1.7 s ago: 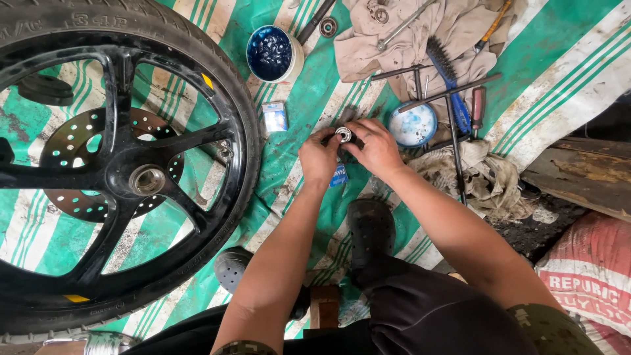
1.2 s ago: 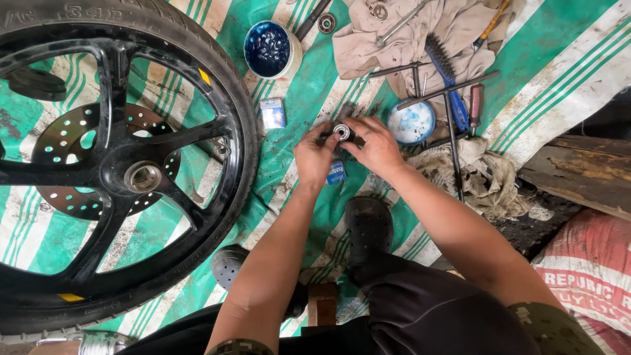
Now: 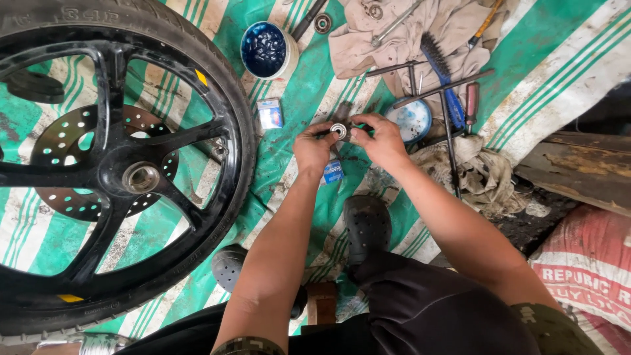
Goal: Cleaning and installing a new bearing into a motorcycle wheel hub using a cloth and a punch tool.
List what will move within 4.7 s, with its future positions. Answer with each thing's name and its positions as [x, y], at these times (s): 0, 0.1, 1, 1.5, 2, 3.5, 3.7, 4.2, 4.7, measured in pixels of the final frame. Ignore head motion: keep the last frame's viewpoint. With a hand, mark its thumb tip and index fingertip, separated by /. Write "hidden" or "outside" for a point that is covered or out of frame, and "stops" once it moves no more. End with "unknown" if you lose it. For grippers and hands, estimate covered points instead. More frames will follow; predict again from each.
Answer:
black T-handle socket wrench: [448, 128] [448, 128] [399, 147] [367, 158] stops
right hand: [354, 132]/[354, 119] [373, 136]/[377, 122] [416, 181]/[414, 160] [386, 182]/[379, 161] stops

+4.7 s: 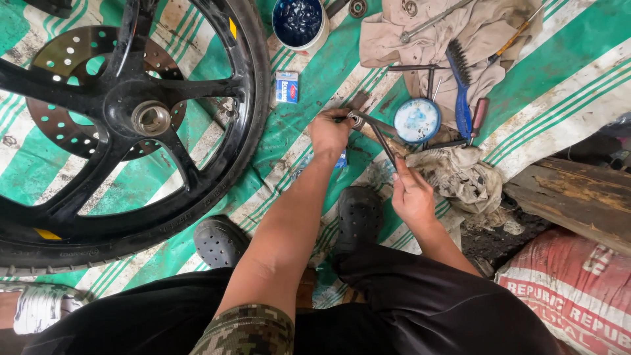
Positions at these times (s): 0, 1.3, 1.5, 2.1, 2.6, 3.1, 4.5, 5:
right hand: [397, 175]/[397, 155] [404, 177]/[401, 155] [405, 177]/[403, 157] [407, 178]/[403, 156] [406, 179]/[402, 157] [402, 174]/[397, 154] [407, 181]/[404, 163] [410, 183]/[407, 164]

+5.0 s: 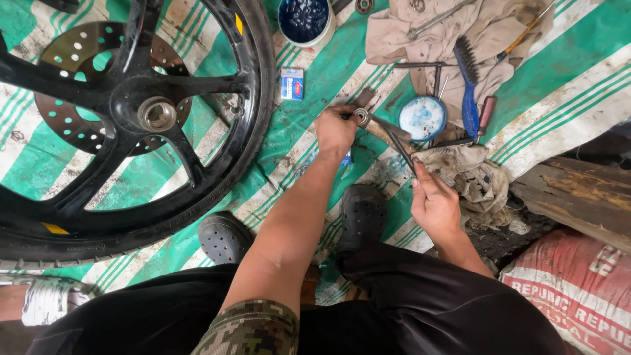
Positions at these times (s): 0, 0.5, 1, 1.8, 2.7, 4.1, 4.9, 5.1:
black T-handle socket wrench: [402, 152] [397, 153] [400, 149] [400, 149] [395, 151] [402, 148] [512, 135] [493, 118]
right hand: [416, 181]/[413, 162] [412, 180]/[406, 160] [412, 176]/[407, 156] [409, 175]/[404, 154] [401, 174]/[397, 154] [408, 178]/[405, 157] [485, 166]/[501, 148] [481, 154]/[491, 136]

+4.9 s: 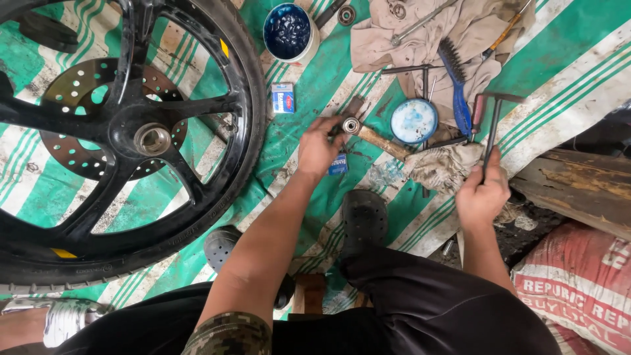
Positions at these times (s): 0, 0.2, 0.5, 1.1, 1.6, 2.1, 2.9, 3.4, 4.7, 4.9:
small dark-ringed ball bearing: [351, 125] [350, 124] [347, 123] [348, 118] [348, 121] [356, 114] [381, 105] [399, 99] stops
silver ball bearing with blue grease: hidden hidden hidden hidden hidden hidden [437, 107] [455, 354] hidden hidden
thin metal bearing shield ring: hidden hidden hidden hidden hidden hidden [437, 106] [460, 354] hidden hidden
black T-handle socket wrench: [491, 136] [473, 119] stops
left hand: [344, 136]/[343, 118] [348, 134]/[351, 115] [341, 133]/[346, 108] [343, 119]/[346, 110] [346, 132]/[354, 102] [357, 129]/[356, 90] [436, 115]/[453, 67] unknown
right hand: [477, 164]/[492, 145] [474, 152]/[482, 133] [405, 146]/[406, 131] [353, 120]/[354, 114] [354, 124]/[354, 114] [358, 131]/[366, 100] [402, 83]/[402, 71] [490, 285]/[578, 279] unknown

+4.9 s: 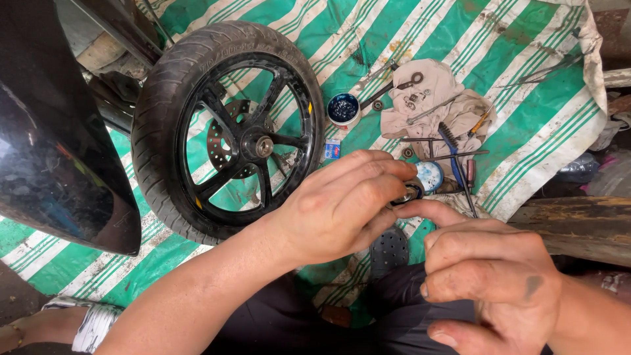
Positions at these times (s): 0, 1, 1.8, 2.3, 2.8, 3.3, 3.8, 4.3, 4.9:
silver ball bearing with blue grease: [407, 193] hidden [376, 183] [375, 186] [364, 179] [370, 180] [381, 183] stops
thin metal bearing shield ring: hidden hidden [385, 183] [398, 182] [408, 182] [404, 180] [403, 182] [409, 185] [403, 179]
left hand: [401, 206]/[400, 188] [396, 198]/[408, 176] [374, 202]/[374, 157] [368, 207]/[359, 157] [357, 202]/[341, 153] [365, 202]/[350, 155] [373, 204]/[362, 159] [374, 205]/[363, 159] [374, 211]/[362, 161]
right hand: [429, 325]/[433, 301] [393, 224]/[422, 171] [401, 187]/[395, 160] [416, 183]/[395, 165] [448, 198]/[412, 150] [422, 186]/[425, 157] [423, 186]/[422, 167] [430, 188]/[427, 175] [423, 191]/[420, 171]

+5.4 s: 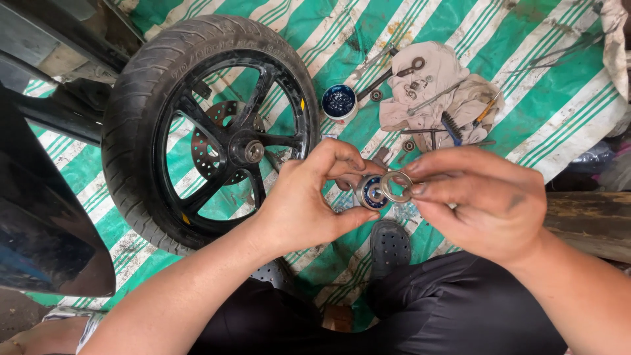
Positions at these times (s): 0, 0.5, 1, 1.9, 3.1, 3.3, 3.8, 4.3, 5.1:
silver ball bearing with blue grease: [373, 192] [369, 195] [368, 194] [374, 201] [380, 204] [382, 206] [383, 209] [385, 210] [374, 196]
thin metal bearing shield ring: [396, 186] [382, 192] [374, 194] [377, 201] [380, 204] [382, 206] [383, 209] [385, 210] [377, 197]
left hand: [366, 217]/[352, 166] [370, 212]/[357, 170] [368, 216]/[351, 169] [374, 218]/[349, 176] [359, 208]/[365, 195] [360, 211]/[365, 198] [363, 213]/[366, 204] [372, 212]/[368, 206] [379, 223]/[386, 169]
right hand: [415, 199]/[424, 196] [401, 205]/[404, 201] [391, 209]/[392, 203] [403, 208]/[386, 181] [404, 216]/[394, 197] [405, 217]/[395, 198] [410, 214]/[396, 199] [408, 213]/[392, 203] [404, 193]/[384, 187]

